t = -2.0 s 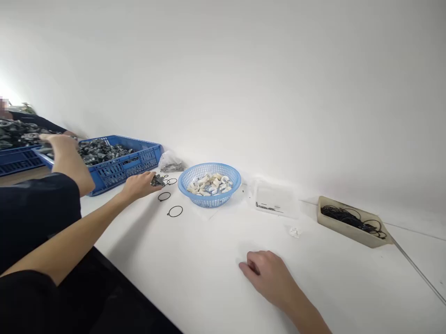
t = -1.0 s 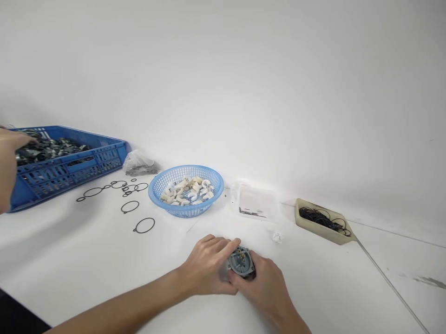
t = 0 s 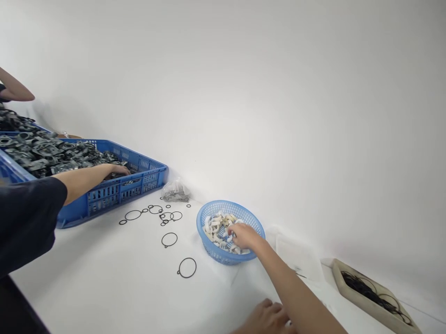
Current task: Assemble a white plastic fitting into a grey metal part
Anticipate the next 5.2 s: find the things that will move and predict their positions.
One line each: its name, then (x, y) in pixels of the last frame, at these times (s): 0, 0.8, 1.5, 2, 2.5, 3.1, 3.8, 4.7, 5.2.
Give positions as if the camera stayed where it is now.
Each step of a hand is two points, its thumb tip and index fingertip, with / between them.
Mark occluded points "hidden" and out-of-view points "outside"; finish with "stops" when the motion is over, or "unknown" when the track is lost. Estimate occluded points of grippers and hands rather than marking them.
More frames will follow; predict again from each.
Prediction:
white plastic fitting: hidden (300, 289) (305, 333) outside outside outside outside outside outside
small metal pin: hidden hidden hidden hidden hidden hidden (318, 325) (319, 328) outside
left hand: outside/(291, 328) outside/(310, 328) outside/(306, 328) outside/(304, 333) outside outside/(308, 333) stops
right hand: (230, 237)/(231, 234) (301, 302)/(291, 281) outside/(304, 315) (307, 271)/(304, 267) (281, 262)/(284, 259) (311, 305)/(308, 302) (321, 326)/(318, 330) (324, 320)/(317, 326) outside

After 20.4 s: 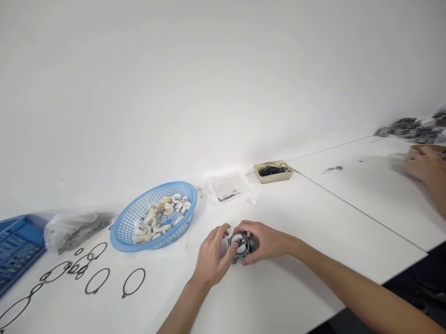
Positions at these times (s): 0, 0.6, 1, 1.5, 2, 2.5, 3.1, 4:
grey metal carburetor body: (242, 246) (349, 194) (378, 194) (380, 193) hidden hidden hidden hidden
white plastic fitting: (238, 244) (351, 191) (380, 188) (382, 187) hidden hidden hidden hidden
left hand: (235, 240)/(232, 228) (236, 241)/(236, 231) (233, 239)/(233, 229) (234, 239)/(233, 228) (236, 243)/(234, 232) (234, 256)/(228, 244) (148, 223)/(151, 220) (244, 250)/(230, 257)
right hand: (246, 266)/(235, 237) (354, 200)/(346, 190) (379, 192)/(378, 186) (377, 191)/(381, 185) (315, 206)/(308, 186) (257, 227)/(249, 214) (260, 224)/(255, 217) (260, 226)/(257, 220)

